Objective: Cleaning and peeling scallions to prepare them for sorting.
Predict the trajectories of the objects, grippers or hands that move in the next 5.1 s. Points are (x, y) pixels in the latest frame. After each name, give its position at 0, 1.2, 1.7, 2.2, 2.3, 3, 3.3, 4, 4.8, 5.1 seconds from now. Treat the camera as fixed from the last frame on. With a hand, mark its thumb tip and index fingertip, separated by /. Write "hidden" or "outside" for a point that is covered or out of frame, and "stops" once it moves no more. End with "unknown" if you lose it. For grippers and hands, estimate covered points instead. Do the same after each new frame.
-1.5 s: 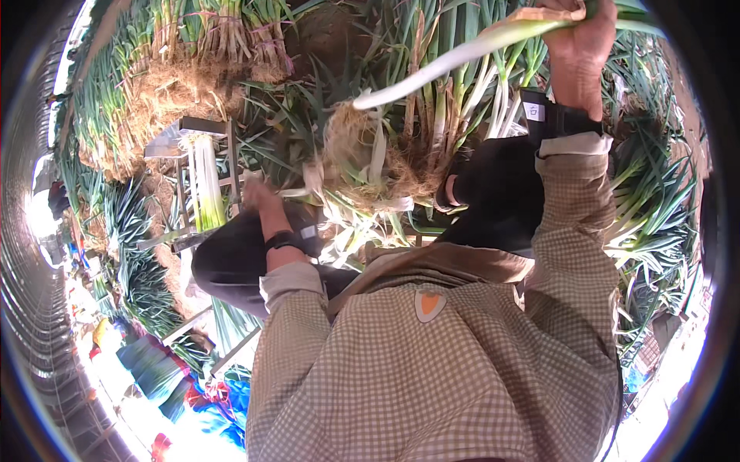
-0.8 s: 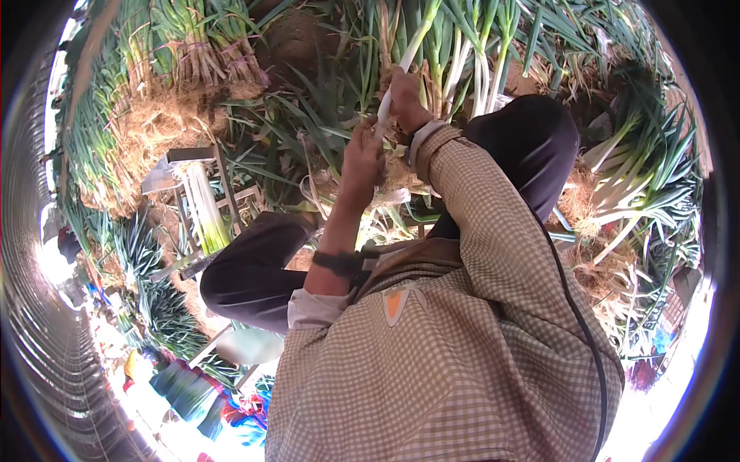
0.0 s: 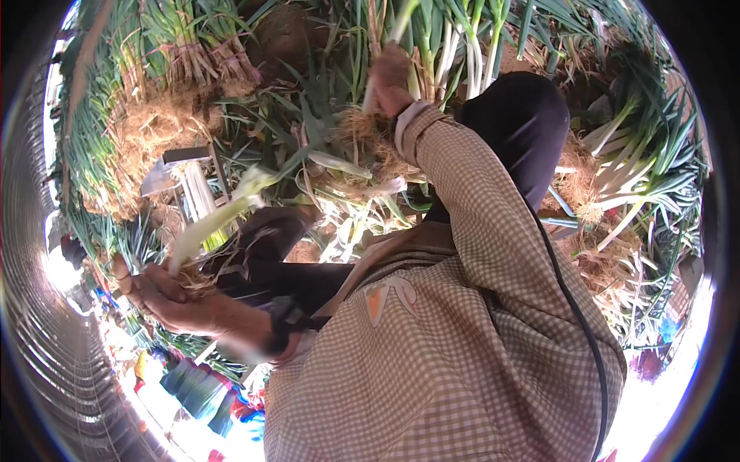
long scallion with curved white stalk: (394, 38) (379, 59) (360, 55) (356, 77) (378, 73) (371, 87) (372, 98) (363, 103) (370, 91) (402, 57)
left hand: (161, 264)/(150, 241) (355, 140)/(344, 124) (311, 133)/(324, 129) (294, 165)/(312, 153) (320, 176)/(334, 167) (353, 150)/(340, 138) (377, 164)/(357, 152) (357, 152)/(345, 143) (341, 169)/(332, 165) (273, 184)/(263, 181)
right hand: (383, 37)/(372, 53) (373, 78)/(377, 81) (335, 123)/(336, 125) (384, 41)/(364, 48) (397, 29)/(378, 31) (381, 24)/(359, 21) (382, 29)/(348, 24) (370, 43)/(335, 27) (379, 21)/(356, 19) outside

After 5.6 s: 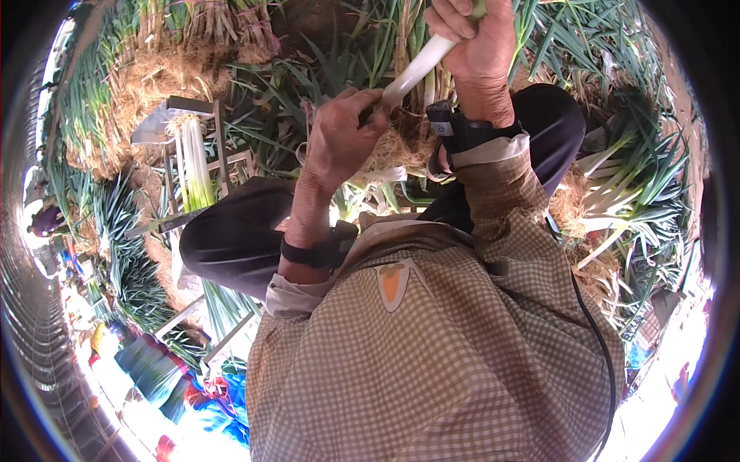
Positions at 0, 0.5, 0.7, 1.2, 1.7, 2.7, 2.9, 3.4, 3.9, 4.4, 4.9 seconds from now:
long scallion with curved white stalk: (439, 46) (434, 47) (441, 45) (445, 46) (442, 27) (123, 272) (124, 257) (182, 215) (178, 191) (183, 182) (183, 182)
thick scallion with green leaves: hidden hidden hidden hidden hidden hidden hidden hidden (423, 67) (455, 79) (419, 71)
left hand: (377, 110)/(374, 95) (386, 125)/(380, 112) (356, 113)/(361, 108) (338, 157)/(329, 136) (374, 210)/(377, 200) (138, 304)/(134, 306) (150, 292)/(143, 296) (196, 218)/(189, 221) (228, 183)/(224, 178) (143, 233)/(139, 230) (261, 69)/(267, 65)
right hand: outside outside outside (477, 4)/(469, 10) outside (413, 29)/(413, 29) (412, 81)/(404, 75) (423, 113)/(423, 111) (410, 102)/(412, 100) (448, 106)/(456, 104) (399, 83)/(410, 82)

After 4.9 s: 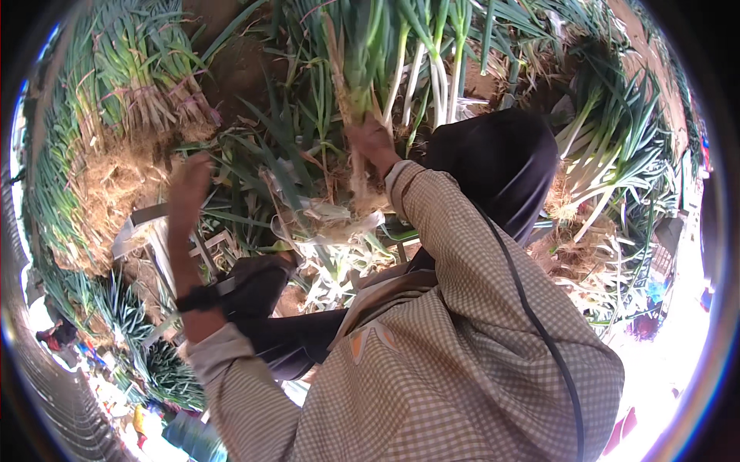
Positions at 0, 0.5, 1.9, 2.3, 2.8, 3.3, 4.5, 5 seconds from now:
thick scallion with green leaves: (361, 106) (338, 153) (352, 103) (267, 143) (294, 147) (357, 82) (313, 109) (323, 118)
green outer scallion leaf: hidden hidden hidden (223, 102) (233, 116) (277, 209) hidden hidden
left hand: (203, 169)/(208, 159) (343, 223)/(347, 217) (291, 161)/(295, 147) (281, 159)/(264, 135) (298, 131)/(269, 110) (304, 209)/(294, 204) (315, 138)/(296, 117) (313, 145)/(308, 147)
right hand: (344, 127)/(355, 119) (349, 91)/(342, 94) outside/(302, 2) (236, 86)/(229, 92) (243, 86)/(236, 91) outside (333, 40)/(314, 23) (309, 19)/outside

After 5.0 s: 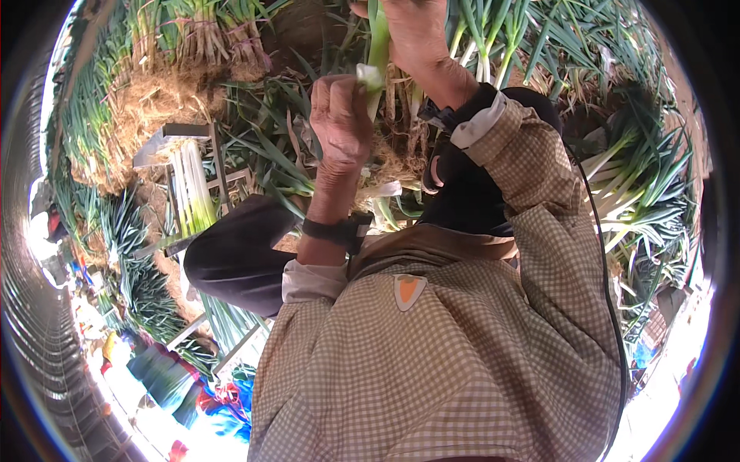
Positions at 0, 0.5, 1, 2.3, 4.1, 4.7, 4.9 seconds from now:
thick scallion with green leaves: (377, 58) (401, 37) (426, 20) (399, 61) (396, 70) (385, 84) (385, 83)
white-green scallion sheath: (369, 76) (352, 116) (306, 137) (302, 218) (297, 176) stops
left hand: (362, 80)/(356, 83) (314, 96)/(324, 122) (212, 141)/(241, 154) (267, 269)/(256, 273) (279, 145)/(271, 136) (369, 172)/(369, 167) (357, 196)/(359, 191)
right hand: outside outside outside (382, 55)/(385, 70) (393, 63)/(386, 66) (382, 79)/(376, 89) (388, 72)/(379, 82)

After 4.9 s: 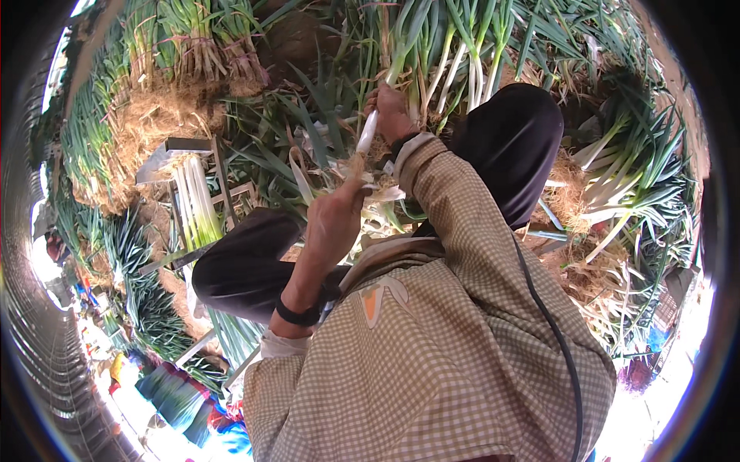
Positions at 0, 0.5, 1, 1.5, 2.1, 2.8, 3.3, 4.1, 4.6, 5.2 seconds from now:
thick scallion with green leaves: (384, 88) (333, 66) (193, 153) (145, 256) (159, 264) (180, 242) (172, 243) (162, 221) stops
left hand: (364, 197)/(366, 192) (262, 181)/(261, 174) (244, 201)/(242, 178) (164, 217)/(160, 209) (185, 280)/(179, 283) (211, 261)/(201, 262) (204, 269)/(202, 272) (185, 210)/(183, 206) (190, 198)/(191, 195) (145, 196)/(148, 195)
right hand: (385, 78)/(378, 88) (332, 72)/(331, 80) (285, 165)/(293, 171) (300, 225)/(302, 223) (347, 148)/(350, 148) (212, 214)/(205, 215) (207, 233)/(193, 228) stops

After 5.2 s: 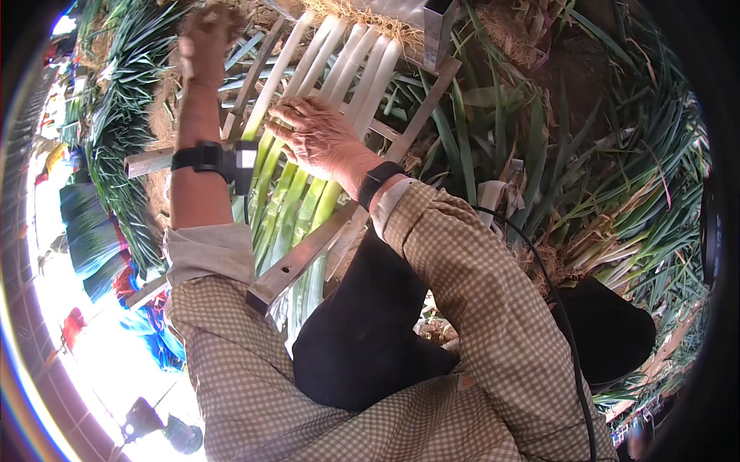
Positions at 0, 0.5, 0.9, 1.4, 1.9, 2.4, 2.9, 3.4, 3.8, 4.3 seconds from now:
left hand: (205, 21)/(211, 20) (294, 61)/(287, 58) outside (299, 51)/(294, 42) (205, 15)/(209, 4) (290, 61)/(283, 63) (288, 60)/(282, 56) (264, 50)/(269, 50) (214, 40)/(211, 42) (293, 73)/(289, 70)
right hand: (275, 154)/(259, 129) (274, 157)/(259, 133) (274, 162)/(262, 139) (276, 155)/(260, 132) (270, 166)/(257, 145) (276, 154)/(258, 130) (278, 153)/(255, 128) (274, 154)/(254, 131) (276, 155)/(253, 130) (280, 152)/(260, 129)

